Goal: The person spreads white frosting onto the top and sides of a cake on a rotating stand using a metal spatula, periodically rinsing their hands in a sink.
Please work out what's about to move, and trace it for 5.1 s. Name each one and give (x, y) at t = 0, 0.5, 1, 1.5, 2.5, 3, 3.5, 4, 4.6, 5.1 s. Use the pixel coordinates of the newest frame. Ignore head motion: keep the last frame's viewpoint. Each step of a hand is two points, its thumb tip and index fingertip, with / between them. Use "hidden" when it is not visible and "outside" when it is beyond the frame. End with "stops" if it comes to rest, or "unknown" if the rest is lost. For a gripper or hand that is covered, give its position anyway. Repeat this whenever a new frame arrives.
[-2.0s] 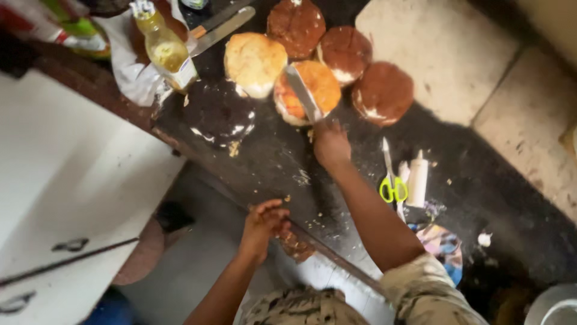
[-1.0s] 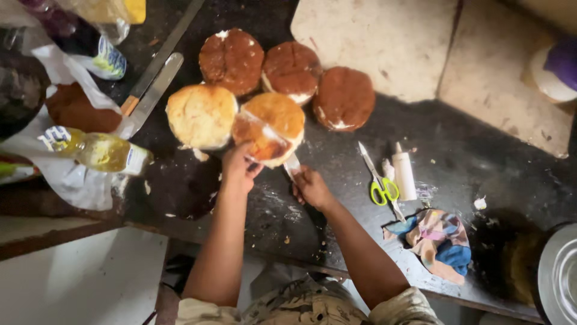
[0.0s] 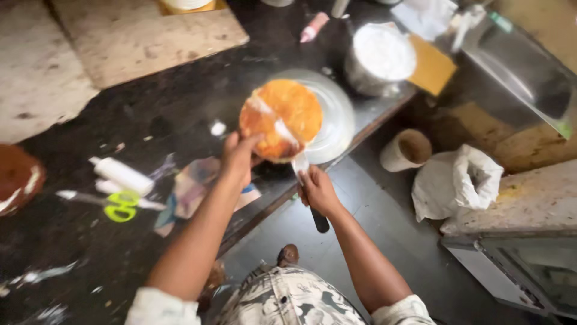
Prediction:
orange-topped round cake: (280, 120) (327, 145) (306, 138) (283, 130) (270, 143) (280, 133) (287, 136) (292, 141) (287, 132) (289, 129)
metal spatula with black handle: (306, 179) (347, 199) (335, 243) (346, 171) (324, 121) stops
round metal cake turntable: (311, 117) (311, 117) (311, 117) (311, 117) (272, 149) (284, 138) (291, 136) (294, 141) (288, 135) (293, 135)
left hand: (259, 134)/(251, 132) (309, 159)/(296, 160) (257, 167)/(241, 162) (256, 133)/(234, 124) (247, 140)/(235, 126) (264, 128)/(252, 114) (259, 125)/(247, 109) (278, 131)/(264, 110) (259, 117)/(253, 104) (277, 123)/(263, 105)
right hand: (301, 170)/(302, 181) (337, 187)/(340, 204) (340, 253)/(336, 261) (339, 166)/(337, 154) (297, 137)/(294, 122) (301, 132)/(301, 120) (312, 131)/(310, 113) (307, 140)/(310, 121) (315, 136)/(314, 117) (297, 130)/(300, 109)

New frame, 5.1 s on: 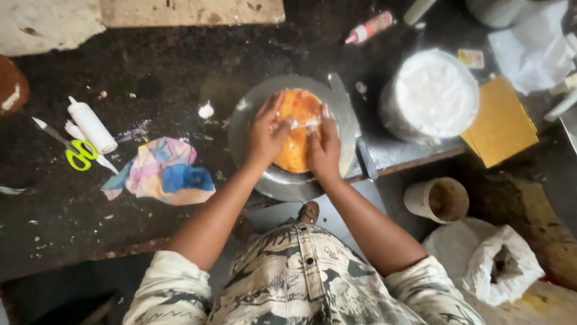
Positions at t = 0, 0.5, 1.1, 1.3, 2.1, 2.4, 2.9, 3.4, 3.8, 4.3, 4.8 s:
orange-topped round cake: (297, 129) (293, 135) (285, 132) (283, 133) (327, 164) stops
round metal cake turntable: (292, 138) (288, 144) (282, 140) (290, 157) stops
chrome tap handle: hidden hidden hidden hidden hidden hidden hidden (521, 202) (545, 222) (545, 222) outside
left hand: (292, 117)/(283, 92) (271, 116)/(264, 93) (283, 121)/(273, 98) (284, 127)/(269, 101) (340, 170)/(331, 139) (409, 221)/(412, 195) (423, 245)/(418, 227) (416, 228)/(411, 228) (406, 220)/(403, 222) (416, 224)/(411, 225) (548, 248)/(551, 241)
right hand: (313, 130)/(325, 109) (317, 136)/(327, 116) (305, 135)/(317, 108) (301, 132)/(306, 112) (440, 208)/(434, 217) (512, 260)/(522, 268) (511, 222)/(518, 222) (479, 201)/(483, 197) (408, 225)/(408, 222) (420, 232)/(415, 227) (455, 232)/(446, 229)

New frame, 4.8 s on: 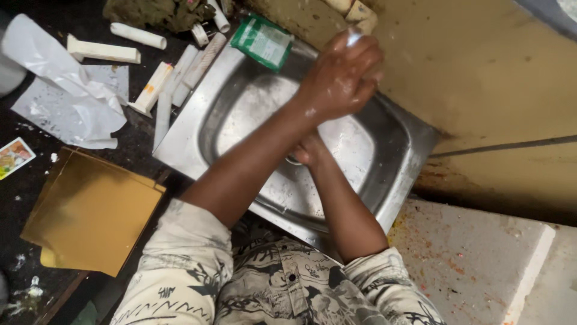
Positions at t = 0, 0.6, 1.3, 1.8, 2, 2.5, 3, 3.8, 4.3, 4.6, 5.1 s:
chrome tap handle: (358, 43) outside outside hidden hidden hidden hidden hidden hidden hidden hidden
left hand: (371, 72)/(376, 55) (316, 104)/(307, 102) (294, 81)/(307, 58) (244, 212)/(251, 191) (154, 254)/(172, 244) (77, 299)/(78, 301) outside outside outside outside outside
right hand: (293, 112)/(285, 114) (306, 99)/(295, 92) (306, 109)/(283, 97) (340, 86)/(330, 84) (221, 164)/(200, 156) (46, 319)/(43, 315) outside outside outside outside outside

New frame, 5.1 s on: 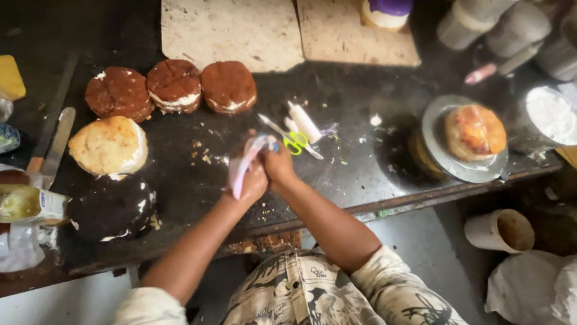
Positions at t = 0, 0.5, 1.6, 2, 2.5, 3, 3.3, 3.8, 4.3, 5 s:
metal spatula with black handle: outside outside outside outside outside (544, 149) outside outside outside outside
pink and blue cloth: (251, 161) (222, 151) (241, 140) (224, 164) (182, 185) stops
left hand: (263, 154)/(259, 140) (212, 110)/(242, 71) (257, 151)/(257, 146) (240, 150)/(241, 150) (393, 227)/(386, 200) (482, 195)/(476, 189) (470, 167)/(455, 162) (461, 164)/(444, 177) (442, 170)/(461, 178) (455, 189)/(461, 193)
right hand: (264, 143)/(265, 135) (253, 132)/(277, 90) (235, 156)/(233, 144) (341, 252)/(315, 237) (470, 156)/(478, 148) (497, 173)/(491, 175) (561, 175)/(567, 143) (529, 156)/(513, 158) (517, 180)/(501, 180) (560, 158)/(550, 150)

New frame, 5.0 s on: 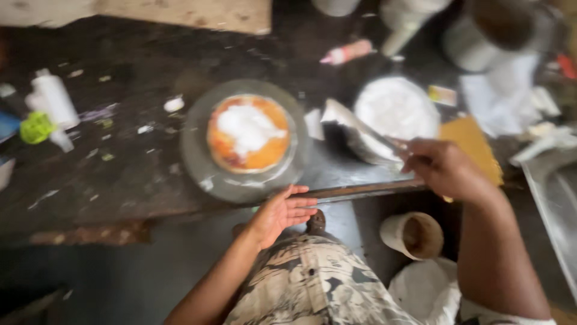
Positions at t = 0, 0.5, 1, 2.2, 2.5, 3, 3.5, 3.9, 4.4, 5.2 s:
orange-topped round cake: (249, 134) (249, 134) (249, 134) (249, 134) (249, 134) (249, 134) (192, 126) (178, 129) (187, 129) (180, 123)
metal spatula with black handle: (397, 149) (464, 130) (429, 176) (397, 144) (374, 164) (288, 146) (288, 140) (285, 138) (272, 154) (277, 168)
round metal cake turntable: (246, 141) (246, 141) (246, 141) (246, 141) (246, 141) (229, 142) (226, 136) (222, 136) stops
left hand: (288, 186)/(309, 190) (367, 163)/(365, 172) (327, 196)/(321, 188) (310, 159)/(315, 156) (274, 188)/(286, 170) (174, 167)/(171, 158) (197, 181)/(197, 174) (173, 179)/(166, 171) (194, 187)/(195, 177) (181, 182)/(181, 172)
right hand: (406, 162)/(398, 150) (445, 140)/(440, 145) (423, 172)/(411, 172) (373, 145)/(367, 145) (370, 157)/(363, 158) (284, 151)/(279, 141) (278, 153)/(279, 145) (276, 157)/(278, 153) (267, 158)/(264, 152) (275, 171)/(269, 163)

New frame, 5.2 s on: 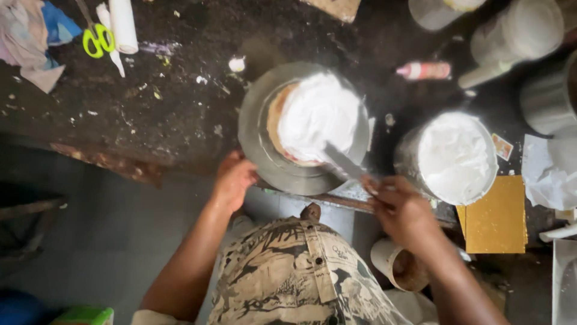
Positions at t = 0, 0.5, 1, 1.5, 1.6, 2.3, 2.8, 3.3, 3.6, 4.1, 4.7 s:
orange-topped round cake: (315, 119) (315, 122) (316, 124) (314, 121) (319, 124) (314, 112) (316, 118) (315, 117) (317, 121) (321, 124) (235, 134)
metal spatula with black handle: (383, 193) (384, 180) (387, 169) (370, 179) (390, 175) (373, 170) (373, 171) (386, 151) (385, 156) (378, 153) (511, 198)
round metal cake turntable: (303, 128) (306, 129) (304, 131) (303, 129) (308, 131) (304, 119) (307, 126) (306, 127) (310, 130) (311, 131) (241, 138)
left hand: (255, 165)/(255, 154) (252, 159)/(253, 150) (264, 170)/(265, 163) (260, 167)/(262, 163) (258, 157)/(260, 153) (277, 177)/(279, 182) (252, 158)/(250, 157) (263, 168)/(264, 161) (270, 171)/(270, 160) (277, 179)/(279, 170) (359, 206)/(352, 184)
right hand: (371, 192)/(366, 182) (371, 186)/(369, 175) (375, 180)/(369, 173) (363, 182)/(360, 172) (372, 180)/(370, 172) (370, 177)/(368, 173) (370, 177)/(366, 172) (375, 168)/(373, 159) (372, 174)/(370, 165) (382, 163)/(384, 163) (496, 184)/(478, 178)

